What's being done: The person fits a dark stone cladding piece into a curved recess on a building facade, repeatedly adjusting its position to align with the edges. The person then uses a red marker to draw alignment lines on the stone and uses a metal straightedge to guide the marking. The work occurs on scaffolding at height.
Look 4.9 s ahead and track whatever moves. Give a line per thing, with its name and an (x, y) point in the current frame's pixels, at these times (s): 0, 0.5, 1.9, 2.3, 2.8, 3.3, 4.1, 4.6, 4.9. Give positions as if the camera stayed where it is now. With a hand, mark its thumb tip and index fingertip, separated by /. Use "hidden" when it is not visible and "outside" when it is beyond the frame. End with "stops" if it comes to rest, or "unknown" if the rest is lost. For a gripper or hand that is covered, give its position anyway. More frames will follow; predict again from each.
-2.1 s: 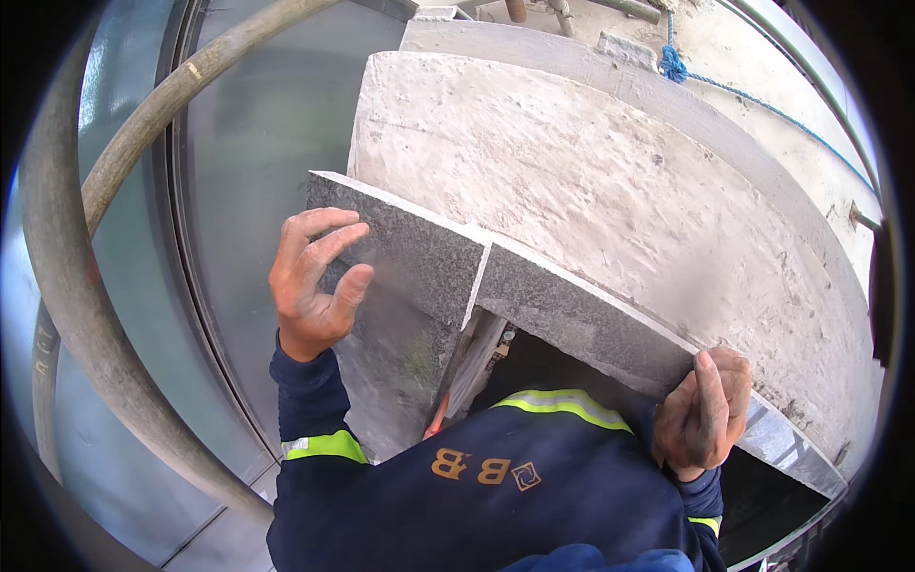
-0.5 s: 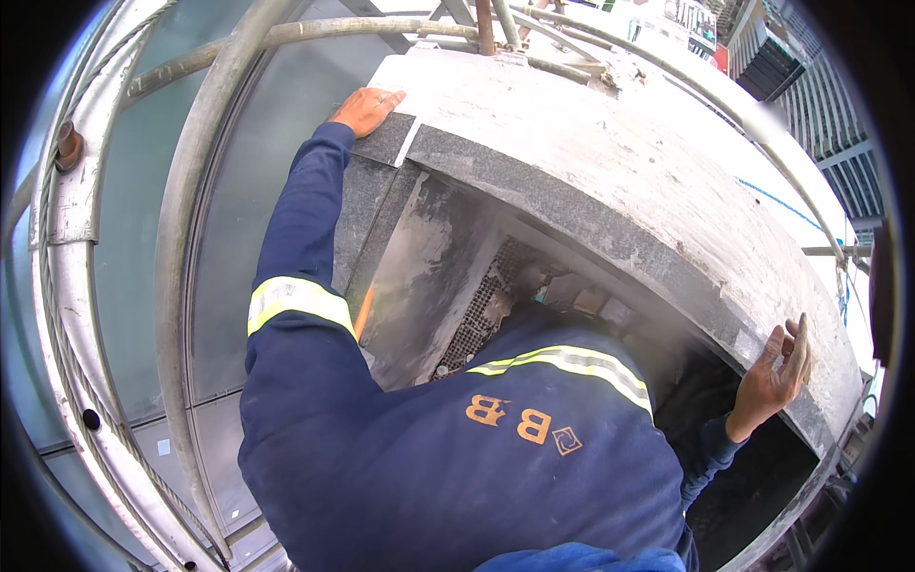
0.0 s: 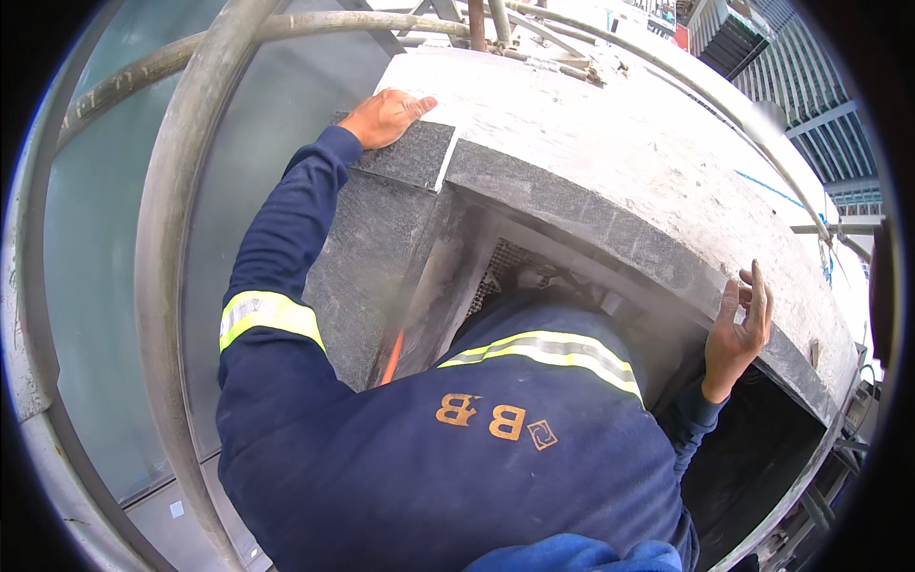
left hand: (432, 99)/(391, 125) (431, 95)/(388, 120) (441, 108)/(396, 129) (340, 88)/(338, 87) (328, 138)/(323, 134) (329, 141)/(327, 131) (339, 169)/(362, 106) (349, 171)/(366, 101) (394, 191)/(423, 113)
right hand: (734, 284)/(756, 261) (725, 290)/(749, 266) (704, 279)/(726, 249) (644, 240)/(660, 201) (422, 187)/(427, 128) (428, 187)/(431, 132) (424, 189)/(433, 135) (462, 141)/(468, 113) (461, 174)/(461, 134)

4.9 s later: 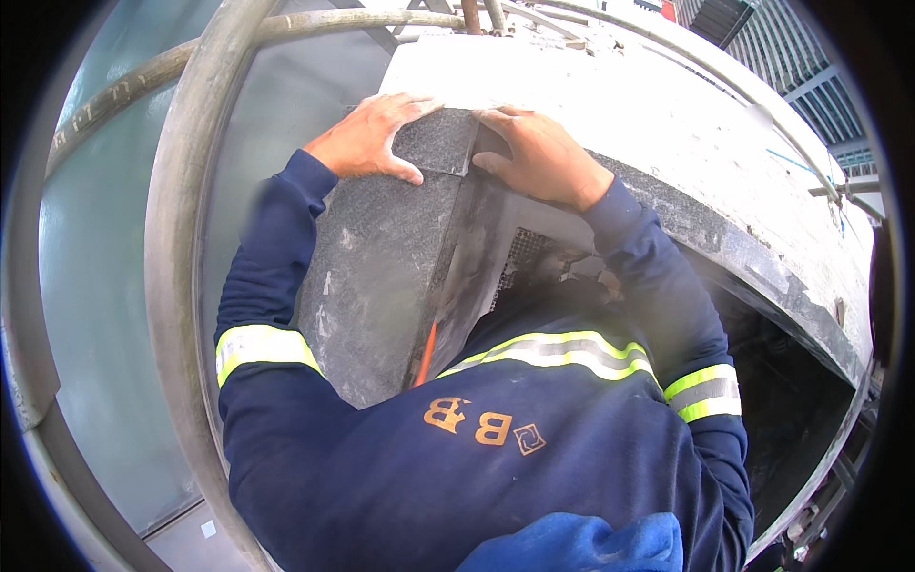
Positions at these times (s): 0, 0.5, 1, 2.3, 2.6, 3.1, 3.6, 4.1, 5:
small dark stone cladding piece: (425, 140) (422, 129) (487, 113) (404, 133) (407, 133) (405, 135) (406, 136) (396, 138) (392, 137)
left hand: (414, 181)/(436, 99) (399, 182)/(442, 95) (474, 140)/(520, 53) (368, 82)/(373, 83) (369, 102)/(371, 98) (356, 95)/(360, 93) (361, 102)/(358, 102) (327, 95)/(334, 94) (339, 129)/(334, 115)
right hand: (484, 156)/(479, 116) (505, 172)/(510, 128) (580, 169)/(594, 135) (580, 200)/(588, 149) (556, 197)/(557, 143) (462, 171)/(462, 111) (462, 171)/(460, 105) (454, 183)/(447, 108) (445, 176)/(400, 161)

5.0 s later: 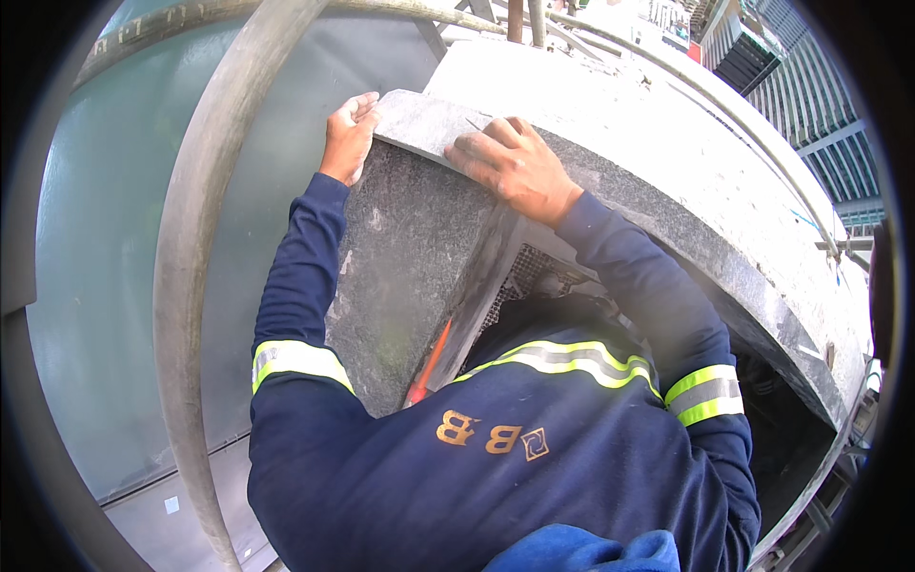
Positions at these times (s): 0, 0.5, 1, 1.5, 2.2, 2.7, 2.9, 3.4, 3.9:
small dark stone cladding piece: (432, 129) (436, 130) (439, 135) (440, 127) (443, 124) (445, 125) stops
right hand: (484, 174)/(444, 151) (479, 181)/(450, 140) (488, 184)/(463, 133) (499, 174)/(474, 127) (498, 171)/(475, 127) (500, 167)/(476, 132) (506, 162)/(481, 130) (509, 170)/(479, 131) (510, 145)/(487, 121)

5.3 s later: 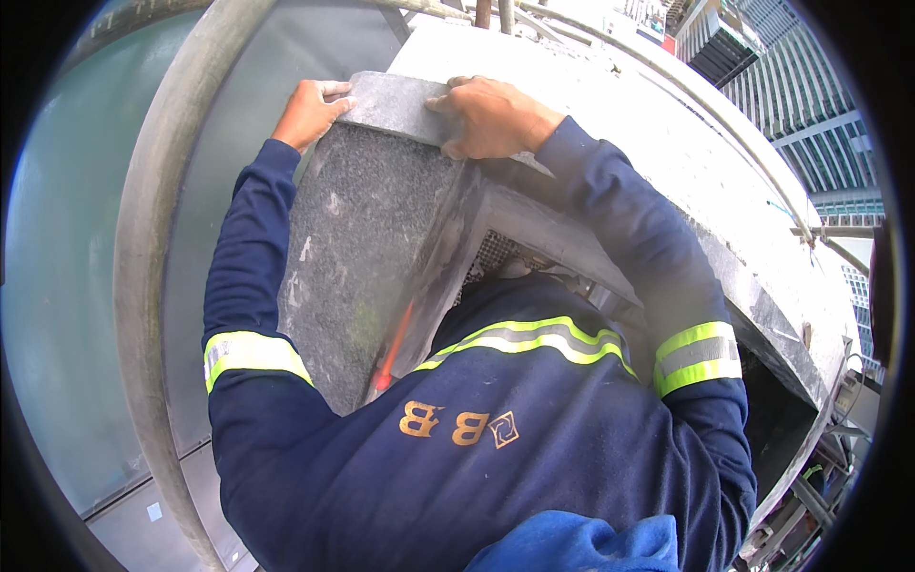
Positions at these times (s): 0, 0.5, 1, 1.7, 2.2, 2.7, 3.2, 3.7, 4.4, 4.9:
small dark stone cladding piece: (403, 109) (407, 110) (407, 111) (409, 112) (408, 113) (408, 112) (408, 113) (414, 114) (411, 114) (436, 110)
left hand: (353, 102)/(347, 87) (337, 93)/(343, 84) (346, 90)/(342, 84) (337, 86)/(344, 81) (361, 71)/(370, 75) (360, 71)/(370, 74) (360, 70)/(368, 73) (358, 71)/(368, 73) (355, 69)/(361, 71) (441, 37)/(435, 10)
right hand: (455, 149)/(436, 104) (466, 136)/(467, 89) (457, 161)/(463, 96) (458, 158)/(479, 95) (463, 158)/(479, 94) (462, 158)/(480, 95) (461, 163)/(481, 94) (477, 161)/(494, 90) (502, 133)/(505, 87) (685, 236)/(716, 213)

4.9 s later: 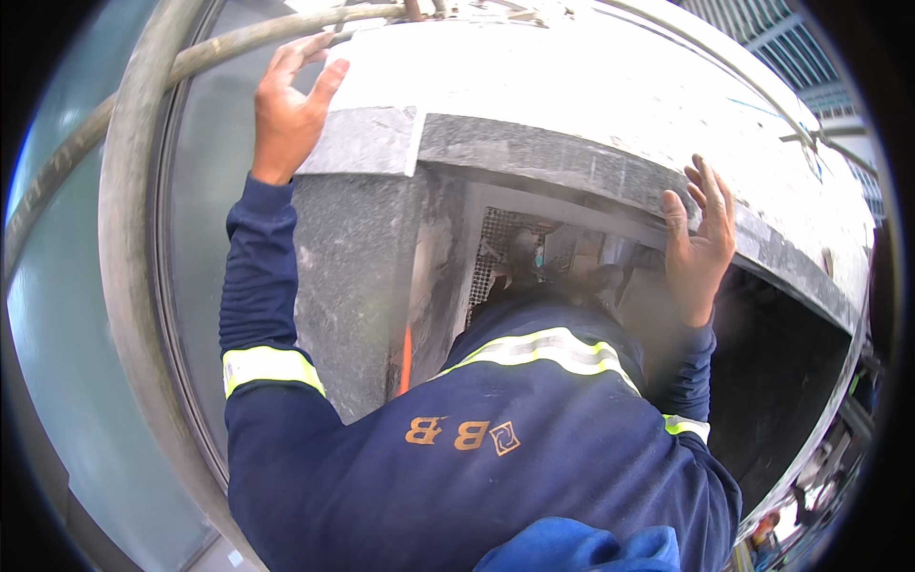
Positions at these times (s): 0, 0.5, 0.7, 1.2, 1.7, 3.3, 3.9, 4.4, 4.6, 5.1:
left hand: (334, 69)/(319, 42) (616, 107)/(631, 69) (736, 244)/(748, 217) (795, 331)/(804, 316) (808, 357)/(817, 353) (816, 415)/(826, 400) (814, 410)/(822, 400) (813, 408)/(820, 402) (813, 408)/(821, 402) (809, 425)/(816, 411)
right hand: (664, 189)/(693, 154) (810, 450)/(820, 459) (797, 503)/(801, 510) (799, 530)/(797, 530) (801, 524)/(799, 525) (774, 519)/(776, 522) (730, 530)/(733, 536) (731, 530)/(732, 534) (753, 526)/(758, 526) (792, 475)/(797, 471)

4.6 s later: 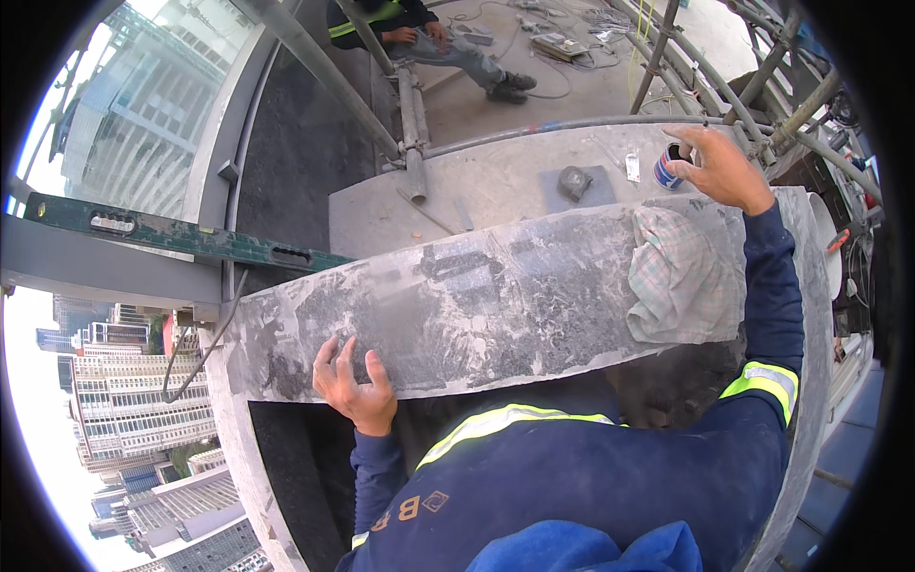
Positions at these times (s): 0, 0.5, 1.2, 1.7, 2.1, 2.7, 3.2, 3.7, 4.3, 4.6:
white marker with red end: hidden hidden hidden (436, 35) (447, 52) (414, 360) outside outside outside outside
left hand: (372, 357)/(352, 342) (401, 313)/(377, 309) (384, 341)/(359, 330) (382, 346)/(361, 335) (387, 344)/(364, 337) (412, 403)/(387, 399) outside outside outside outside
right hand: (676, 171)/(670, 136) (541, 75)/(527, 60) (514, 90)/(513, 72) (520, 87)/(512, 46) (464, 54)/(473, 38) (328, 54)/(334, 54) outside outside outside outside

